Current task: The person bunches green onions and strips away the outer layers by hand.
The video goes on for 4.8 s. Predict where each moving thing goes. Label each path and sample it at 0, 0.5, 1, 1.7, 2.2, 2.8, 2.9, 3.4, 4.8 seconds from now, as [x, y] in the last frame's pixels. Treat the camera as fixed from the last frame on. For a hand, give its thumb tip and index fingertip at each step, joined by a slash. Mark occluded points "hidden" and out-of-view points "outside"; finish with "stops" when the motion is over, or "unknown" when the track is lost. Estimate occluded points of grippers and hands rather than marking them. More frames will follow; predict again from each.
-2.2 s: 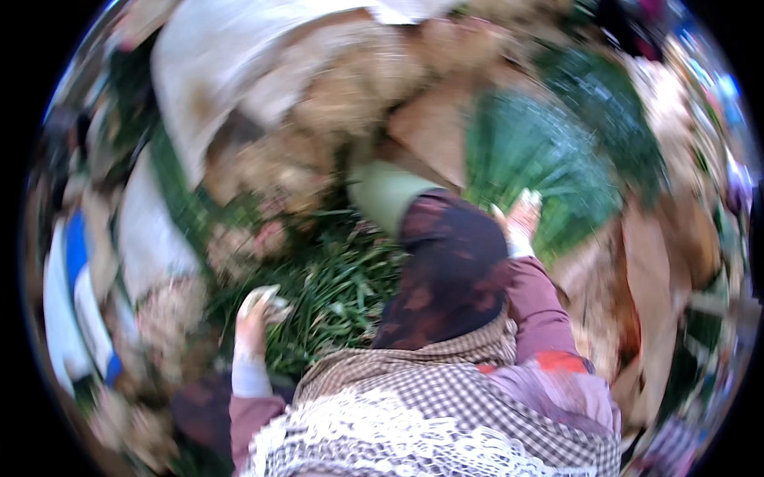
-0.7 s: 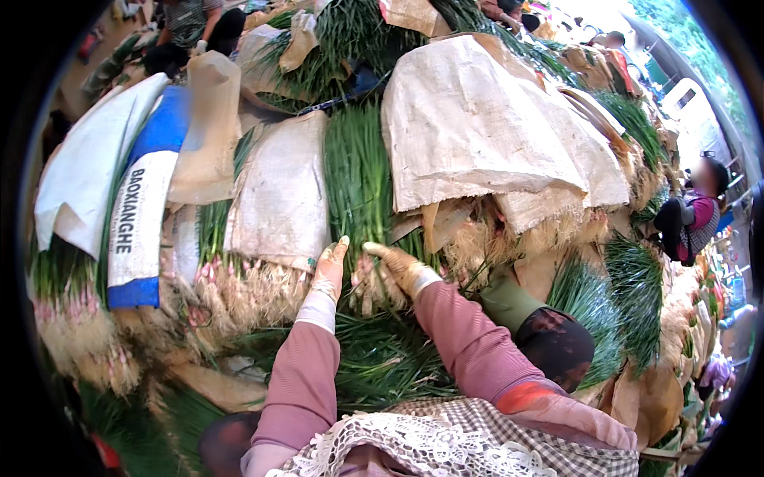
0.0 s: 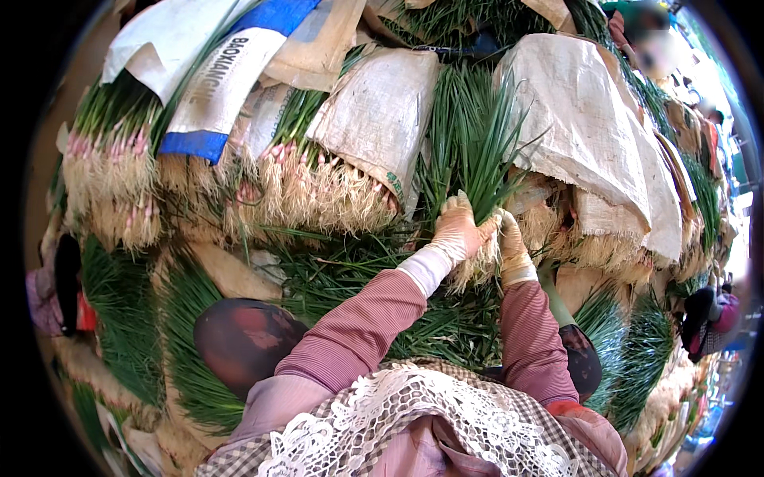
large bundle of green onions: [473, 167] [442, 155] [466, 162] [729, 147] [370, 28] [352, 67] [348, 71] [367, 111] [367, 111]
left hand: [491, 219]/[452, 191] [415, 185]/[430, 197] [455, 189]/[449, 206] [604, 181]/[588, 182] [346, 108]/[382, 113] [329, 84]/[353, 103] [318, 95]/[342, 110] [289, 168]/[281, 154] [344, 215]/[369, 217]
right hand: [495, 208]/[484, 207] [444, 199]/[445, 207] [464, 199]/[451, 208] [666, 242]/[618, 126] [377, 117]/[368, 85] [407, 81]/[375, 92] [405, 94]/[383, 99] [430, 158]/[429, 151] [392, 195]/[396, 190]

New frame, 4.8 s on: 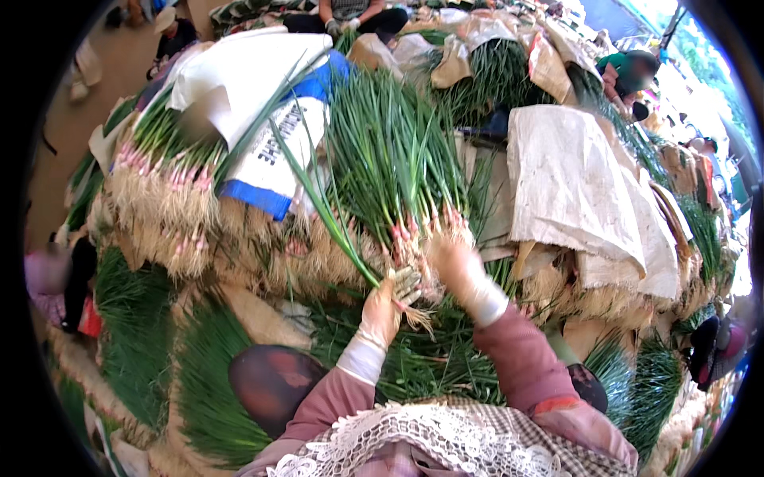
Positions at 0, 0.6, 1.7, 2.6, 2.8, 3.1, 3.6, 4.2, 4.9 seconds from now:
small bunch of green onions: [337, 229] [380, 231] [384, 253] [383, 257] [387, 254] [381, 257] [367, 260] [325, 253] [337, 253]
left hand: [386, 274]/[406, 277] [404, 279]/[405, 309] [399, 289]/[412, 295] [403, 304]/[422, 313] [389, 304]/[413, 309] [395, 297]/[401, 300] [389, 294]/[392, 297] [370, 279]/[383, 279] [364, 279]/[376, 291]
right hand: [426, 259]/[429, 255] [419, 319]/[428, 317] [421, 278]/[416, 276] [403, 262]/[393, 268] [400, 273]/[394, 284] [401, 284]/[400, 294] [411, 306]/[428, 314] [402, 270]/[408, 269] [391, 306]/[399, 304]

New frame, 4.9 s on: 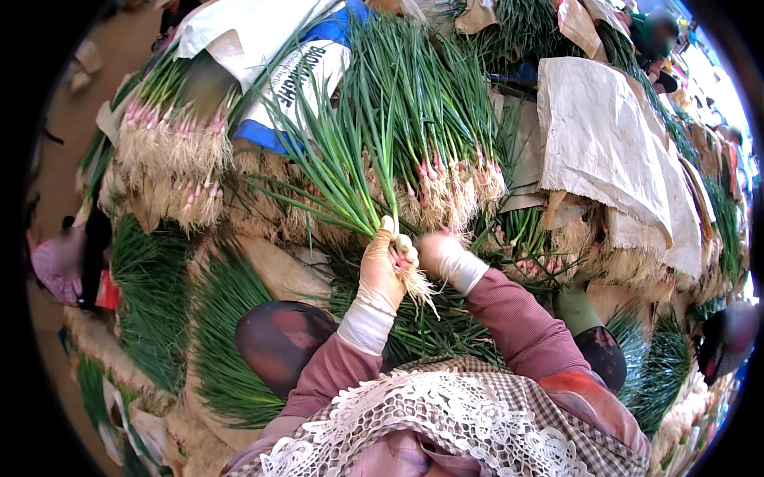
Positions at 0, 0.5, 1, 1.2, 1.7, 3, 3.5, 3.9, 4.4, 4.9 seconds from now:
small bunch of green onions: [358, 193] [345, 196] [360, 200] [360, 196] [357, 195] [371, 196] [355, 201] [368, 198] [367, 201] [369, 206]
left hand: [386, 220]/[399, 233] [388, 224]/[401, 222] [382, 223]/[391, 242] [390, 221]/[398, 236] [394, 220]/[409, 221] [408, 229]/[425, 227] [394, 221]/[406, 227] [391, 225]/[398, 248] [407, 227]/[424, 230] [413, 228]/[422, 236]
right hand: [414, 253]/[421, 251] [416, 222]/[424, 217] [399, 214]/[398, 218] [412, 245]/[420, 242] [414, 218]/[423, 217] [419, 171]/[432, 165] [417, 231]/[423, 218] [406, 208]/[399, 212] [436, 160]/[449, 159] [423, 231]/[430, 233]

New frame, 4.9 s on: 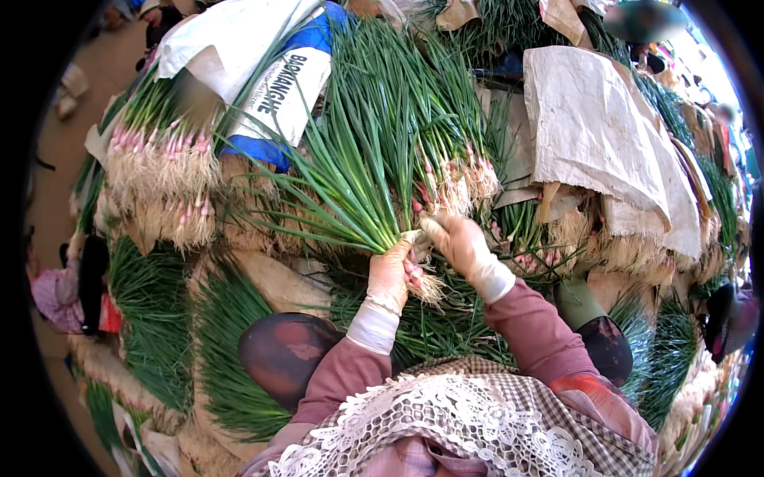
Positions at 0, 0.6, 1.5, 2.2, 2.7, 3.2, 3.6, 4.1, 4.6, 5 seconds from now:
small bunch of green onions: [364, 212] [367, 207] [367, 206] [367, 208] [371, 211] [378, 208] [377, 208] [382, 215] [379, 215] [391, 219]
left hand: [410, 232]/[419, 239] [404, 234]/[420, 231] [393, 232]/[405, 241] [396, 229]/[408, 234] [411, 241]/[417, 236] [412, 243]/[417, 240] [411, 242]/[419, 238] [427, 252]/[430, 249] [423, 252]/[425, 243] [437, 255]/[442, 256]
right hand: [420, 233]/[427, 235] [423, 166]/[430, 165] [397, 224]/[395, 223] [440, 200]/[440, 199] [439, 227]/[442, 229] [449, 222]/[438, 230] [413, 269]/[411, 271] [431, 210]/[434, 208] [431, 186]/[430, 195] [461, 196]/[460, 200]

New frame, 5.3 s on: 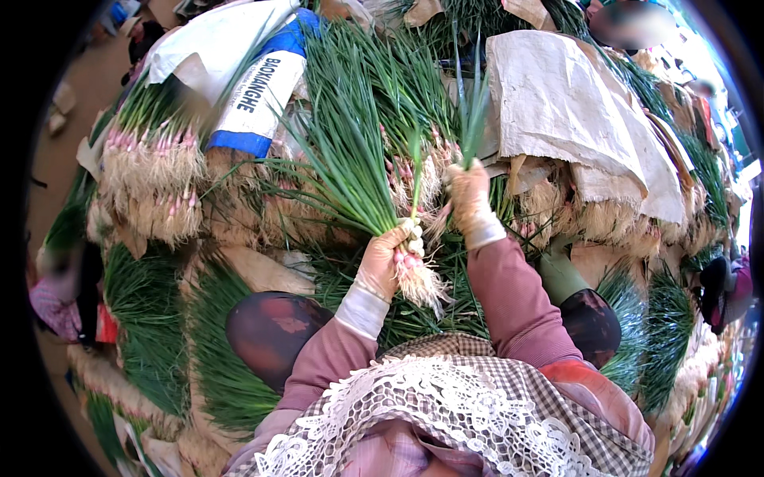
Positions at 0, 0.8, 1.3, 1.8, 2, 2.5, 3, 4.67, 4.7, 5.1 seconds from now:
small bunch of green onions: [363, 197] [365, 213] [372, 219] [377, 221] [375, 223] [373, 211] [381, 190] [407, 204] [406, 202] [334, 200]
left hand: [403, 222]/[414, 223] [405, 247]/[412, 252] [416, 255]/[417, 257] [413, 253]/[414, 250] [411, 259]/[414, 259] [408, 253]/[411, 262] [411, 227]/[415, 237] [444, 252]/[445, 246] [443, 250]/[444, 243] [387, 233]/[398, 224]
right hand: [453, 167]/[454, 165] [405, 217]/[395, 226] [448, 220]/[454, 226] [437, 222]/[427, 212] [430, 237]/[435, 239] [404, 243]/[406, 240] [625, 246]/[625, 241] [458, 213]/[454, 227] [463, 209]/[459, 223] [441, 280]/[445, 269]

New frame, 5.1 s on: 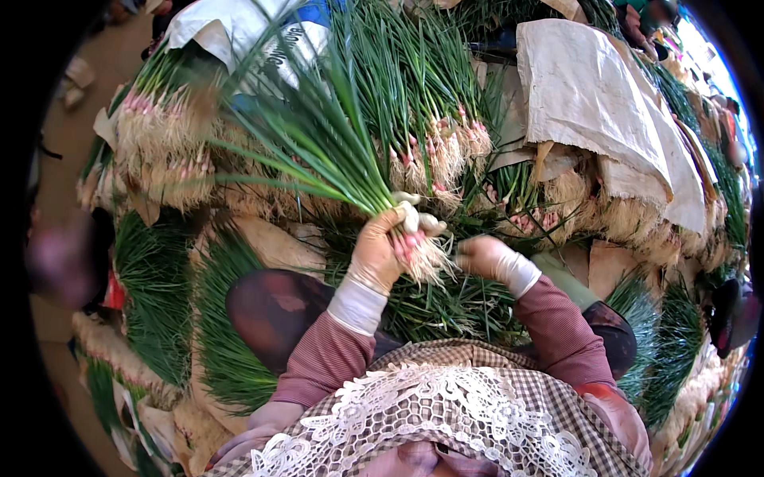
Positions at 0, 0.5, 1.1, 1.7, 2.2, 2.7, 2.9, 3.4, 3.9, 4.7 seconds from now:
small bunch of green onions: [349, 169] [355, 169] [336, 174] [330, 186] [324, 181] [353, 190] [358, 188] [347, 190] [345, 182] [361, 184]
left hand: [404, 209]/[416, 200] [409, 198]/[420, 202] [392, 209]/[399, 211] [383, 207]/[395, 209] [381, 203]/[393, 204] [406, 216]/[407, 210] [410, 218]/[404, 207] [392, 225]/[388, 217] [382, 209]/[396, 201] [402, 212]/[404, 206]
right hand: [455, 266]/[460, 255] [399, 169]/[409, 165] [474, 123]/[476, 116] [457, 199]/[457, 191] [408, 127]/[409, 136] [394, 184]/[396, 203] [428, 152]/[417, 167] [408, 201]/[419, 200] [428, 126]/[439, 126] [405, 175]/[416, 188]

